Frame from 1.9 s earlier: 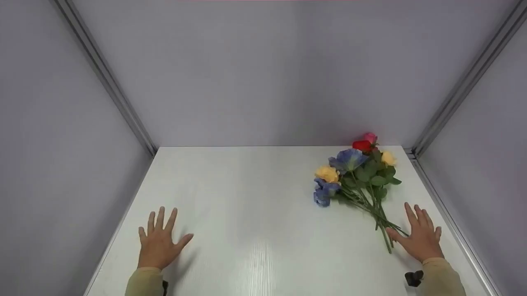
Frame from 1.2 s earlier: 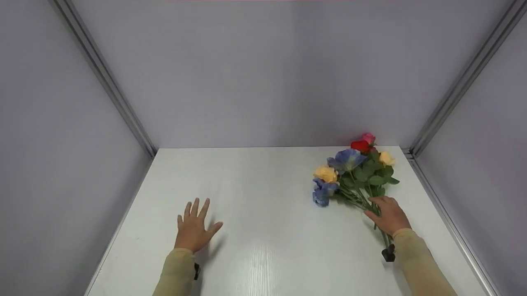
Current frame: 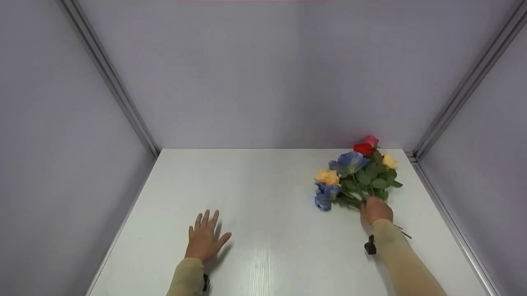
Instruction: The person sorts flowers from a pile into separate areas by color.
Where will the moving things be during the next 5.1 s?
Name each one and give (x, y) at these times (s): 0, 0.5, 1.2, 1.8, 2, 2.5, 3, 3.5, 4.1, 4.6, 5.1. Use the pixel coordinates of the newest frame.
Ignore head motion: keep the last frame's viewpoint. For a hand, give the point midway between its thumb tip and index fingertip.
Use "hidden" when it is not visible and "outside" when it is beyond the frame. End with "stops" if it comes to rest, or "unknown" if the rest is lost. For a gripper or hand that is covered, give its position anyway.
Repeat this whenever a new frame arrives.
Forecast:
yellow rose: (328, 178) (331, 177) (328, 183) (327, 166) (317, 162) (296, 134) (302, 140) (300, 145) (253, 142) (211, 138) (184, 151)
right hand: (361, 204) (366, 198) (370, 195) (370, 185) (358, 183) (310, 182) (290, 190) (282, 198) (316, 204) (351, 204) (350, 206)

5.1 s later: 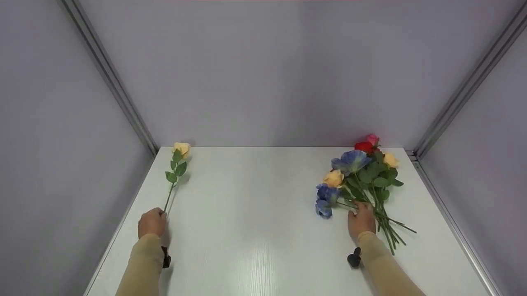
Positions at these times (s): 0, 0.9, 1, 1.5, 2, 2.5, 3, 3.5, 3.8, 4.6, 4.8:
yellow rose: (181, 150) (164, 157) stops
blue iris: (326, 200) (326, 199) (326, 199) (322, 198) (306, 183) (298, 170) (301, 165) (306, 166) (305, 165) (262, 173) (250, 173)
left hand: (163, 215) (139, 226) (138, 226) (140, 222) (192, 208) (238, 208) (272, 220) (287, 235) (285, 234) (248, 223) (234, 222)
right hand: (351, 206) (354, 209) (354, 209) (350, 210) (330, 201) (314, 197) (295, 198) (292, 195) (292, 196) (299, 207) (308, 210)

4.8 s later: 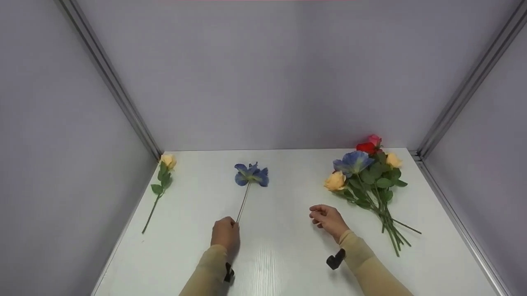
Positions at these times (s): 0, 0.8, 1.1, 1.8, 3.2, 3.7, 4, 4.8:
blue iris: (251, 175) (212, 168) (205, 168) stops
red rose: (366, 149) (366, 149) (366, 149) (366, 149) (367, 149) (368, 148) (367, 146) (378, 142)
left hand: (236, 225) (198, 219) (195, 219) stops
right hand: (311, 211) (382, 218) (392, 225) (390, 227) (395, 229) (395, 229) (395, 229) (400, 228)

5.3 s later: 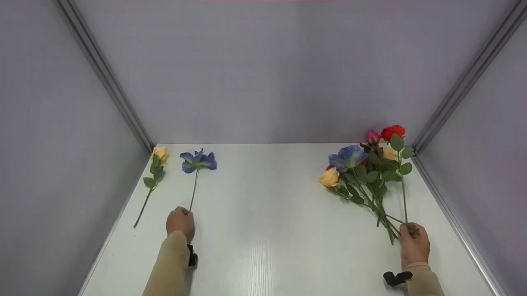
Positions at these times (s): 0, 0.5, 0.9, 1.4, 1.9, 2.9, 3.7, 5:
red rose: (393, 132) (407, 155) (391, 140) (343, 132) (311, 143) (282, 145) (251, 142) (245, 140)
left hand: (187, 213) (188, 207) (214, 201) (253, 207) (295, 219) (241, 220) (240, 226) (240, 226)
right hand: (403, 224) (421, 222) (403, 208) (351, 200) (302, 199) (331, 211) (388, 211) (413, 216)

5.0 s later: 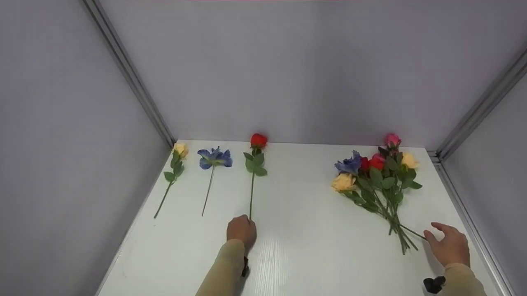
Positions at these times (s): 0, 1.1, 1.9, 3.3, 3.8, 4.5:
yellow rose: (344, 183) (342, 182) (323, 176) (319, 179) (319, 178) (317, 186)
left hand: (250, 224) (249, 224) (287, 221) (310, 236) (291, 227) (265, 224)
right hand: (428, 228) (411, 229) (348, 241) (315, 242) (357, 229) (398, 228)

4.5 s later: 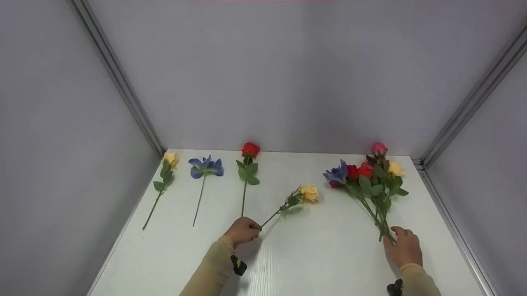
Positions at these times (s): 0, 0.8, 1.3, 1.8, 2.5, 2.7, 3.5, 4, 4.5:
yellow rose: (309, 194) (304, 209) (289, 202) (243, 167) (179, 154) (182, 159) (178, 166) stops
blue iris: (336, 173) (326, 184) (322, 190) stops
pink rose: (379, 150) (379, 150) (379, 150) (373, 149) (369, 149) (370, 150) (370, 150) (368, 150) (362, 152)
left hand: (258, 232) (238, 226) (227, 221) (191, 212) (147, 207) (146, 210) (147, 225) (146, 221) (169, 201)
right hand: (387, 234) (386, 238) (388, 237) (397, 234) (401, 234) (400, 234) (400, 234) (405, 234) (406, 219)

